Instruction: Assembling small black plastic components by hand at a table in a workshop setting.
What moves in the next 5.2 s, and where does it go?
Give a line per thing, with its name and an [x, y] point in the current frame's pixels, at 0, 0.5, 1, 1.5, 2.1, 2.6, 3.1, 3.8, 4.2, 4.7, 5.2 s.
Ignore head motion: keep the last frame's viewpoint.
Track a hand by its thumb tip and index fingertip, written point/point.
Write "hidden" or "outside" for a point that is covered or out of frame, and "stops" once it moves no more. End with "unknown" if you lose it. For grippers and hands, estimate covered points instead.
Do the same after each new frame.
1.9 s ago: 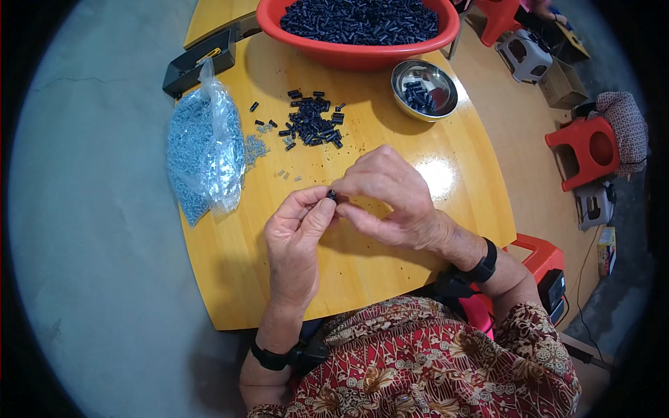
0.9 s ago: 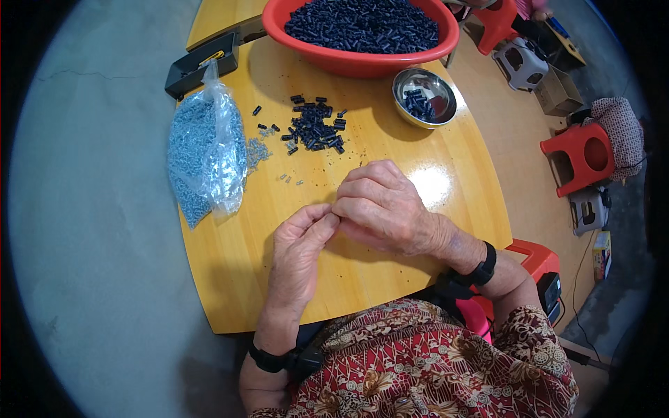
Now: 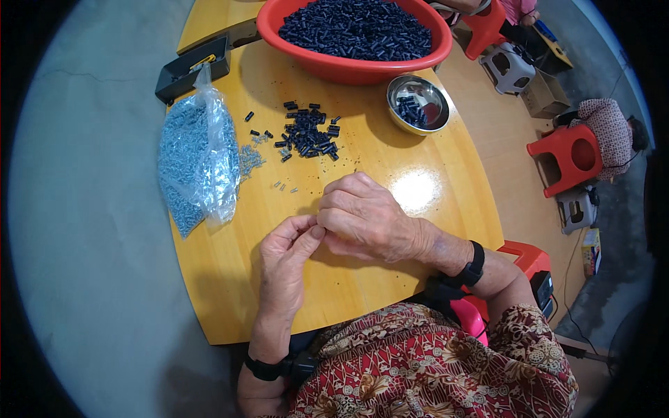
black plastic tube housing: hidden [285, 220] [291, 221] [290, 221] [292, 222] [281, 215] [306, 220] [325, 221] [333, 224] [338, 226] [343, 233]
thin black plastic plunger: hidden hidden hidden hidden hidden [307, 201] [322, 224] [338, 222] [342, 218] [342, 220] hidden
left hand: [318, 228]/[322, 217] [286, 225]/[285, 219] [291, 225]/[289, 221] [290, 225]/[289, 221] [292, 227]/[291, 221] [281, 220]/[282, 213] [312, 228]/[307, 215] [326, 230]/[325, 217] [331, 232]/[331, 220] [335, 234]/[334, 221] [340, 239]/[341, 227]
right hand: [329, 239]/[325, 224] [348, 152]/[349, 143] [328, 154]/[325, 147] [333, 139]/[332, 132] [331, 145]/[327, 139] [318, 203]/[312, 194] [334, 231]/[328, 218] [353, 226]/[349, 217] [356, 221]/[355, 214] [356, 223]/[357, 217] [354, 239]/[353, 226]

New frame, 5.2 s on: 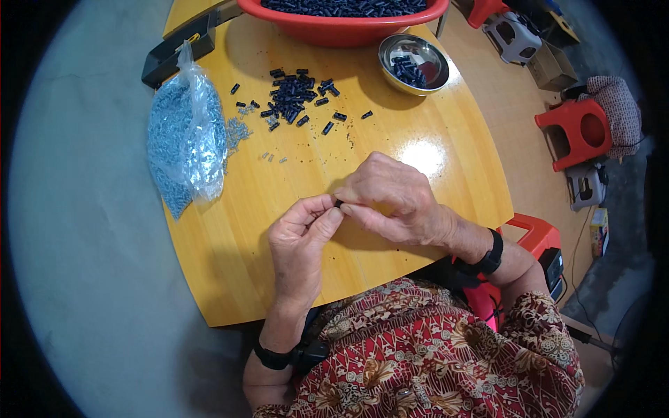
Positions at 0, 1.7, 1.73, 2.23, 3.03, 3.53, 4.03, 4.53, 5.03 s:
black plastic tube housing: [338, 204] [284, 202] [283, 202] [305, 201] [314, 192] [322, 193] [330, 194] [333, 199] [340, 204]
thin black plastic plunger: hidden [338, 204] [338, 204] [337, 193] [325, 196] [337, 185] [338, 186] [340, 189] [341, 193]
left hand: [334, 211]/[335, 197] [280, 203]/[289, 200] [277, 202]/[287, 200] [301, 204]/[305, 196] [314, 201]/[309, 182] [319, 198]/[320, 184] [324, 201]/[325, 187] [327, 205]/[326, 192] [326, 203]/[338, 194]
right hand: [348, 210]/[346, 195] [360, 187]/[356, 168] [357, 195]/[352, 176] [348, 201]/[346, 189] [338, 202]/[333, 189] [347, 192]/[348, 185] [348, 190]/[352, 181] [343, 208]/[346, 194] [346, 213]/[349, 192]

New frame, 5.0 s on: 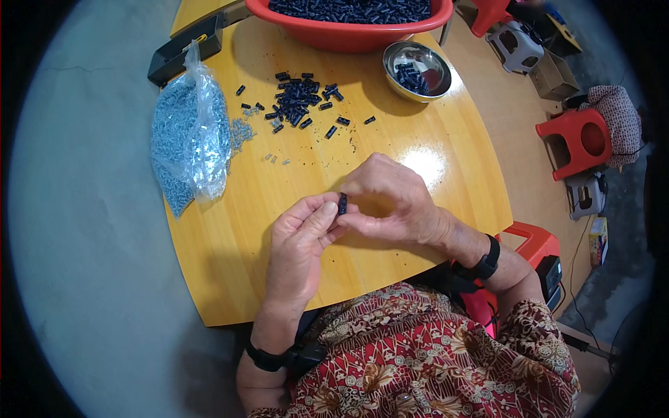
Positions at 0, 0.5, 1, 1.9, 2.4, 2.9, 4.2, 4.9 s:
black plastic tube housing: [342, 207] [340, 210] [343, 208] [344, 208] [349, 211] [348, 219] [326, 226] [321, 227]
left hand: [327, 206]/[340, 197] [332, 207]/[341, 202] [331, 203]/[342, 197] [338, 209]/[354, 215] [344, 214]/[354, 222] [347, 220]/[354, 230] [319, 177]/[337, 161] [304, 176]/[347, 162]
right hand: [347, 216]/[350, 196] [345, 224]/[348, 197] [344, 218]/[355, 194] [345, 218]/[361, 201] [348, 222]/[363, 201] [351, 225]/[365, 208] [320, 231]/[335, 208] [319, 231]/[342, 217]

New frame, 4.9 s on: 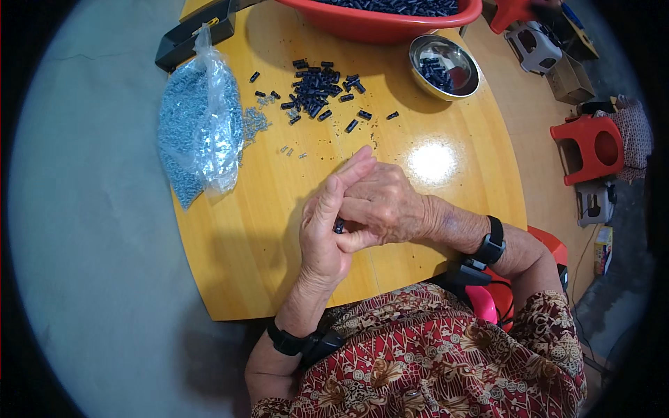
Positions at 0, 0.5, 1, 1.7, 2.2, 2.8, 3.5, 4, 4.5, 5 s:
black plastic tube housing: [339, 226] [338, 222] [351, 205] [367, 199] [374, 193] [467, 63] hidden hidden hidden hidden
black plastic tube housing: [365, 115] [365, 115] [365, 115] [365, 115] [365, 115] [365, 115] [365, 115] [356, 137] [346, 162] [336, 188]
left hand: [325, 173]/[368, 159] [310, 167]/[363, 156] [340, 201]/[337, 179] [354, 195]/[353, 171] [352, 191]/[354, 169] [334, 192]/[337, 176] [296, 196]/[301, 184] [290, 197]/[292, 184] [322, 183]/[325, 171] [321, 191]/[324, 180]
right hand: [336, 230]/[360, 216] [335, 229]/[356, 213] [346, 210]/[370, 196] [365, 212]/[375, 187] [372, 205]/[370, 176] [460, 79]/[472, 55] [391, 124]/[395, 116] [369, 125]/[373, 119] [339, 204]/[333, 190] [345, 200]/[346, 185]

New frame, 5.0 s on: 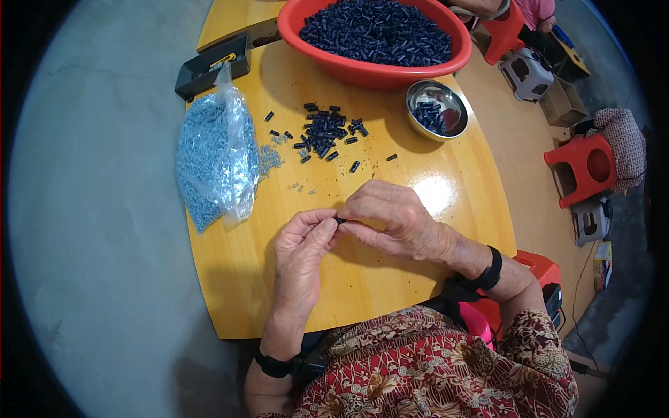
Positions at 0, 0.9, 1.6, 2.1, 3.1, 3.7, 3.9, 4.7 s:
black plastic tube housing: [340, 220] [334, 224] [295, 230] [296, 227] [331, 227] [337, 227] stops
left hand: [327, 222]/[330, 213] [326, 227]/[334, 218] [295, 234]/[297, 227] [294, 232]/[296, 225] [328, 234]/[328, 223] [332, 233]/[332, 223] stops
right hand: [348, 230]/[349, 218] [348, 234]/[347, 221] [330, 182]/[328, 172] [319, 198]/[317, 190] [353, 211]/[344, 211] [349, 220]/[344, 219] [350, 224]/[344, 222] [350, 233]/[348, 226]

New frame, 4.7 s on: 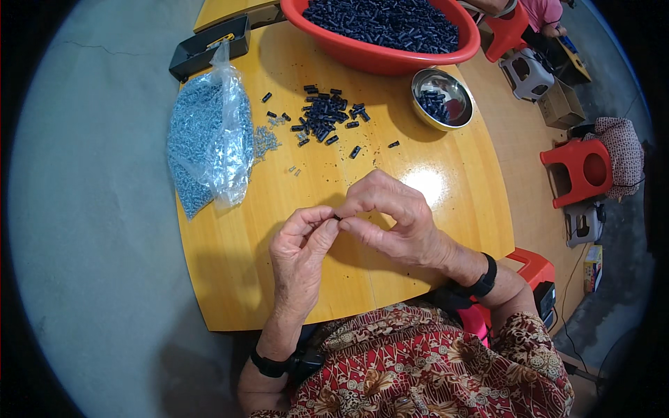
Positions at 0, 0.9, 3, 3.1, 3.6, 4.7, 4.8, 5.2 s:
black plastic tube housing: [338, 218] [340, 217] [354, 229] [354, 229] [351, 223] [323, 189] stops
left hand: [333, 223]/[334, 212] [336, 223]/[337, 212] [344, 228]/[354, 224] [344, 228]/[355, 224] [347, 228]/[351, 219] [342, 227]/[347, 222] [327, 221]/[329, 214] [315, 198]/[317, 189]
right hand: [351, 222]/[349, 214] [351, 221]/[348, 213] [356, 238]/[358, 219] [356, 238]/[359, 220] [360, 235]/[365, 215] [358, 233]/[367, 225] [366, 217]/[372, 207] [360, 206]/[361, 195]

